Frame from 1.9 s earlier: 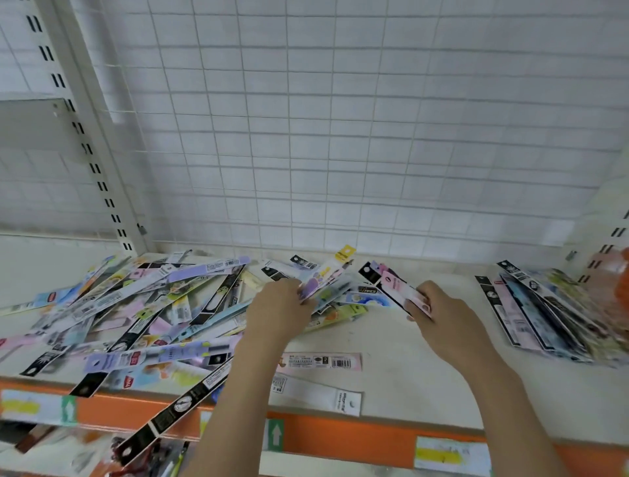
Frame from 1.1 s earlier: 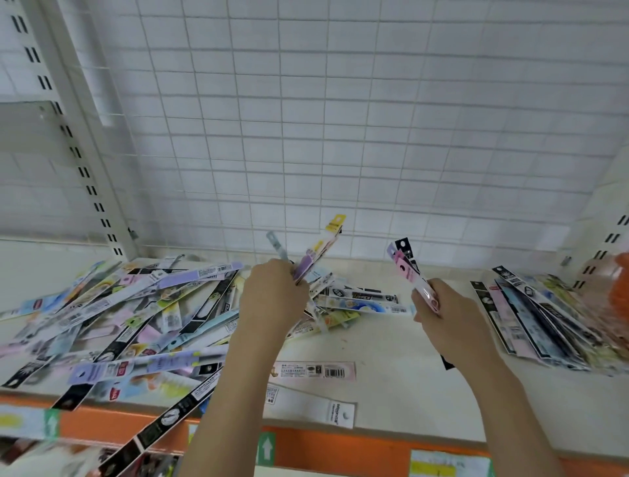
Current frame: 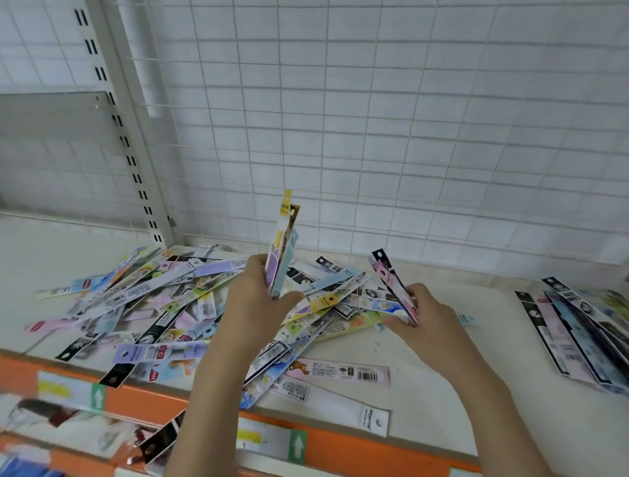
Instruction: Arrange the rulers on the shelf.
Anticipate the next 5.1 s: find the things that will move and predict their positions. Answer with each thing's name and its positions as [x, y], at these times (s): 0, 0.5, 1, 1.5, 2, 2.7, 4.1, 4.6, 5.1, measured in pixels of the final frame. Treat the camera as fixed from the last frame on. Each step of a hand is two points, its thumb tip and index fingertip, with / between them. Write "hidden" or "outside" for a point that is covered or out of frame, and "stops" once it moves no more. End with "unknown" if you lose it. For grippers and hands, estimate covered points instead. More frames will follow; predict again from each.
bunch of packaged rulers with yellow and purple front: [280, 256] [270, 327] [276, 307] [281, 284] [258, 274] [140, 287] [272, 284] [285, 280] [294, 253]
bunch of packaged rulers with pink front: [398, 290] [353, 308] [370, 317] [381, 315] [366, 313] [283, 312] [440, 289] [442, 306] [455, 313]
left hand: [301, 285]/[281, 273] [271, 366]/[236, 363] [268, 316]/[243, 341] [251, 305]/[254, 319] [259, 300]/[256, 317] [142, 300]/[129, 342] [266, 302]/[251, 318] [271, 305]/[267, 307] [303, 263]/[293, 297]
right hand: [382, 313]/[397, 302] [348, 319]/[364, 332] [365, 329]/[373, 339] [376, 329]/[383, 343] [360, 327]/[370, 339] [290, 322]/[298, 332] [428, 296]/[427, 310] [423, 313]/[444, 338] [441, 327]/[468, 350]

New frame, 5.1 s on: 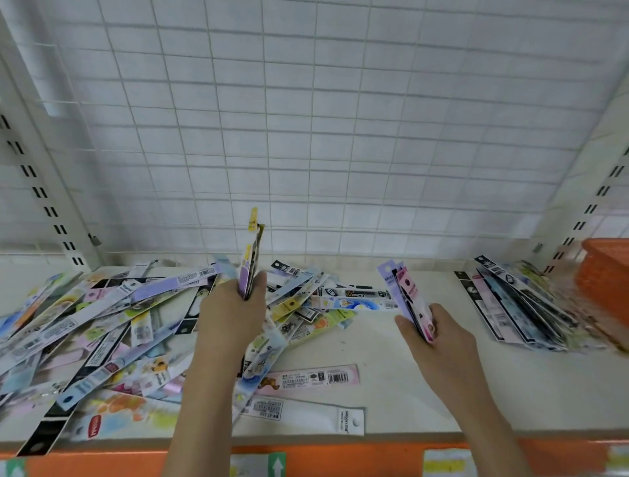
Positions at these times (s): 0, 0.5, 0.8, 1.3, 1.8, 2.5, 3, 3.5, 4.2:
bunch of packaged rulers with yellow and purple front: [250, 264] [262, 254] [279, 263] [279, 256] [268, 262] [273, 277] [262, 288] [212, 296] [195, 313]
bunch of packaged rulers with pink front: [413, 303] [427, 293] [419, 291] [389, 283] [348, 291] [408, 285] [406, 278] [357, 273] [302, 289]
left hand: [261, 273]/[254, 311] [249, 281]/[248, 285] [273, 288]/[263, 289] [267, 262]/[260, 284] [259, 267]/[248, 301] [271, 291]/[267, 315] [267, 306]/[248, 334] [218, 315]/[194, 347] [192, 336]/[172, 362]
right hand: [401, 318]/[428, 337] [418, 302]/[430, 315] [413, 303]/[434, 317] [390, 296]/[406, 310] [356, 306]/[356, 305] [412, 303]/[419, 309] [399, 288]/[415, 311] [352, 290]/[359, 284] [317, 298]/[314, 292]

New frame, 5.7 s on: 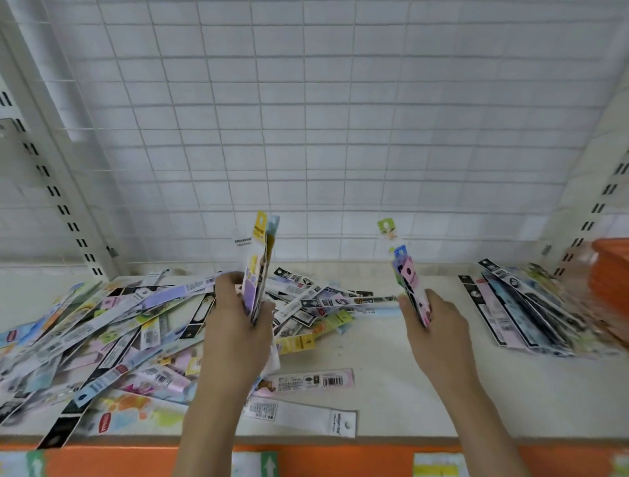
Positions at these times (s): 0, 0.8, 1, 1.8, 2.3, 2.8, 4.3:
bunch of packaged rulers with yellow and purple front: [258, 273] [354, 269] [381, 271] [415, 292] [493, 301] [495, 295] [480, 315]
bunch of packaged rulers with pink front: [413, 288] [454, 287] [478, 289] [526, 256] [550, 305] [559, 302] [564, 304]
left hand: [270, 296]/[251, 277] [380, 269]/[381, 279] [407, 273]/[407, 279] [434, 305]/[432, 326] [507, 310]/[511, 317] [509, 305]/[504, 311] [420, 338]/[413, 339]
right hand: [401, 299]/[416, 324] [443, 290]/[468, 319] [473, 288]/[483, 313] [538, 265]/[555, 279] [550, 287]/[564, 270] [589, 284]/[575, 288] [526, 317]/[512, 316]

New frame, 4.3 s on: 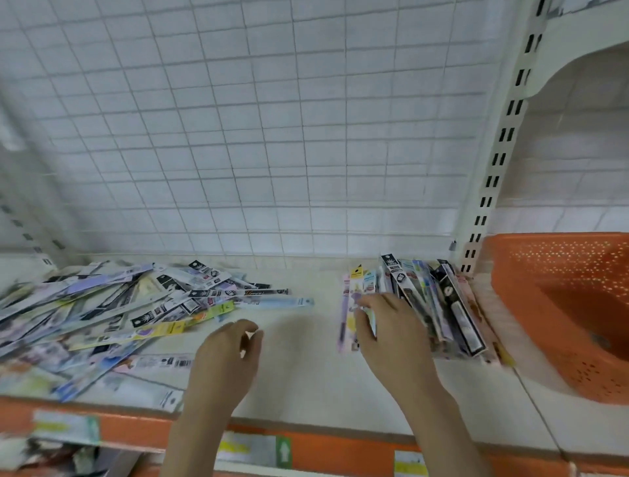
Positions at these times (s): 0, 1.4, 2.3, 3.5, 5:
bunch of packaged rulers with white and black front: hidden [147, 300] [126, 300] [86, 259] [181, 258]
bunch of packaged rulers with black and lavender front: hidden [235, 288] [252, 289] [212, 270] [247, 274]
left hand: [258, 328]/[258, 329] [94, 296]/[97, 306] [172, 287]/[170, 298] [88, 279]/[89, 282] [195, 266]/[172, 279]
right hand: [360, 312]/[356, 311] [237, 291]/[243, 288] [262, 300]/[264, 296] [223, 274]/[229, 278] [250, 289]/[251, 307]

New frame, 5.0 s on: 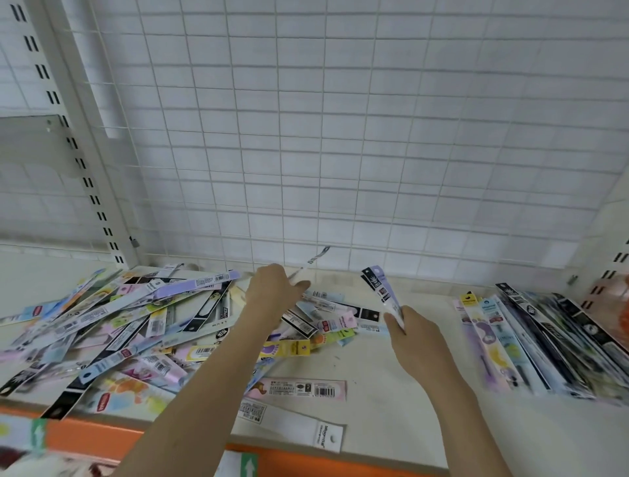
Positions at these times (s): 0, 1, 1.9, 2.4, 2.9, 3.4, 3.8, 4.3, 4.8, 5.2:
bunch of packaged rulers with white and black front: [300, 270] [255, 289] [282, 290] [237, 296] [213, 303] [178, 292] [182, 290] [168, 291] [187, 301] [203, 311]
bunch of packaged rulers with black and lavender front: [386, 295] [372, 312] [411, 307] [362, 299] [326, 289] [296, 294] [287, 261] [275, 268] [278, 289] [309, 276]
left hand: [308, 280]/[283, 292] [270, 308]/[250, 271] [279, 308]/[286, 310] [235, 302]/[238, 315] [208, 318]/[198, 343] [174, 307]/[156, 331] [180, 303]/[161, 326] [163, 304]/[149, 327] [185, 323]/[171, 330] [196, 329]/[187, 331]
right hand: [387, 311]/[399, 333] [385, 325]/[394, 339] [396, 322]/[411, 338] [371, 323]/[377, 329] [342, 307]/[337, 302] [299, 308]/[317, 302] [300, 274]/[303, 271] [270, 276]/[289, 290] [278, 311]/[294, 313] [318, 299]/[323, 291]

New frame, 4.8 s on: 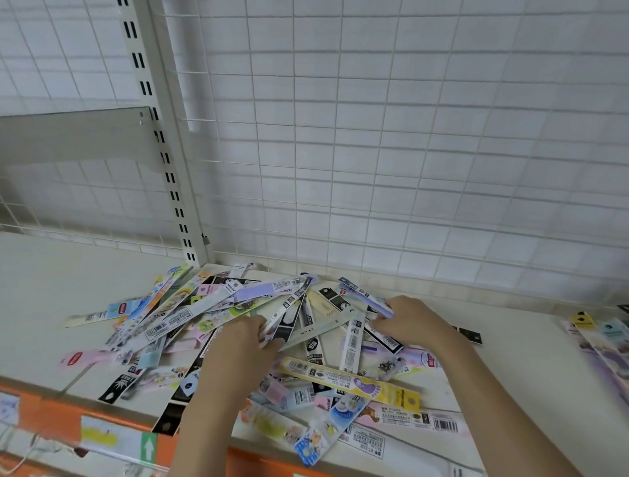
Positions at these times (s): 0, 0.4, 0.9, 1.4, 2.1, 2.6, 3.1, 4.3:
bunch of packaged rulers with white and black front: [282, 311] [298, 321] [334, 311] [391, 334] [333, 293] [295, 298] [305, 299] [346, 312]
bunch of packaged rulers with black and lavender front: [369, 299] [404, 287] [472, 313] [503, 332] [433, 308] [382, 291] [392, 284] [418, 299]
left hand: [279, 333]/[264, 341] [289, 340]/[281, 342] [311, 324]/[312, 342] [422, 363]/[360, 367] [328, 316]/[329, 338] [292, 314]/[280, 340] [299, 313]/[287, 337] [338, 323]/[328, 345]
right hand: [368, 324]/[389, 327] [415, 313]/[421, 304] [474, 338]/[492, 357] [517, 373]/[504, 333] [452, 332]/[453, 336] [401, 303]/[400, 300] [409, 297]/[410, 297] [427, 317]/[435, 309]

